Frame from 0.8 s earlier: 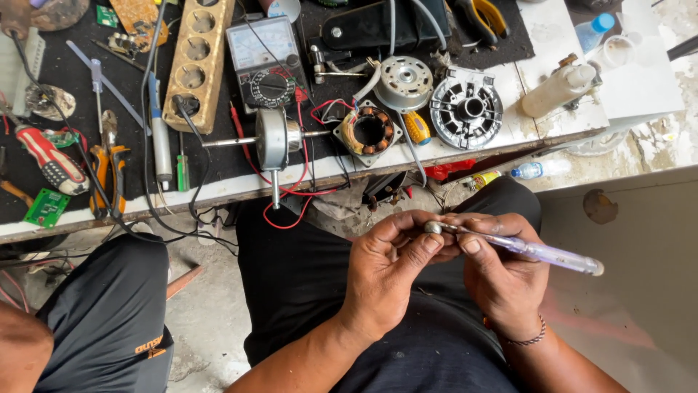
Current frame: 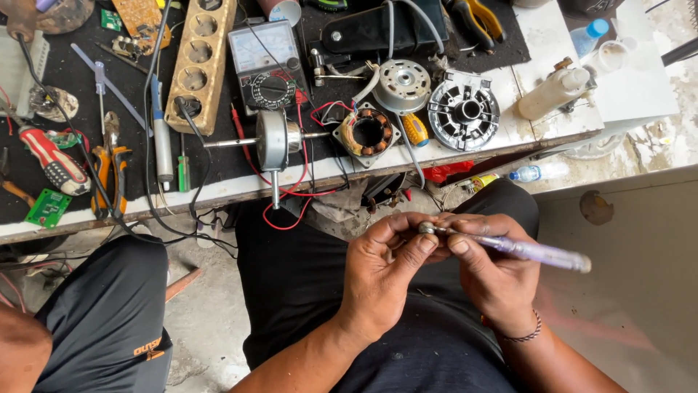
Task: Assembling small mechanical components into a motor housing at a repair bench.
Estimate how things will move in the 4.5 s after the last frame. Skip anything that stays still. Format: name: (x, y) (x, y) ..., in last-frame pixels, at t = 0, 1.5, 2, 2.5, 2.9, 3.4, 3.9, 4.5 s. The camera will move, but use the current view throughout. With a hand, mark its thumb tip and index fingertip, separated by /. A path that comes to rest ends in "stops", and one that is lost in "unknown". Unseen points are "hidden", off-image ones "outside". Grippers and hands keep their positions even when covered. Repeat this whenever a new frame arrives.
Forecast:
purple translucent tester screwdriver: (528, 250) (513, 255) (520, 246) (517, 255) (519, 227) (523, 268) (519, 275) (543, 260)
small round metal bushing: (426, 227) (421, 233) (432, 230) (423, 230) (426, 233) (430, 242) (434, 261) (463, 243)
left hand: (432, 240)/(434, 223) (429, 245)/(429, 232) (437, 240)/(441, 225) (430, 242)/(430, 227) (431, 247)/(431, 230) (429, 257)/(434, 234) (424, 277)/(438, 256) (403, 263)/(408, 258)
right hand: (457, 246)/(465, 230) (451, 250)/(459, 241) (466, 244)/(474, 231) (455, 249)/(464, 240) (482, 219)/(480, 217) (455, 256)/(473, 235) (441, 278)/(454, 243) (470, 266)/(495, 228)

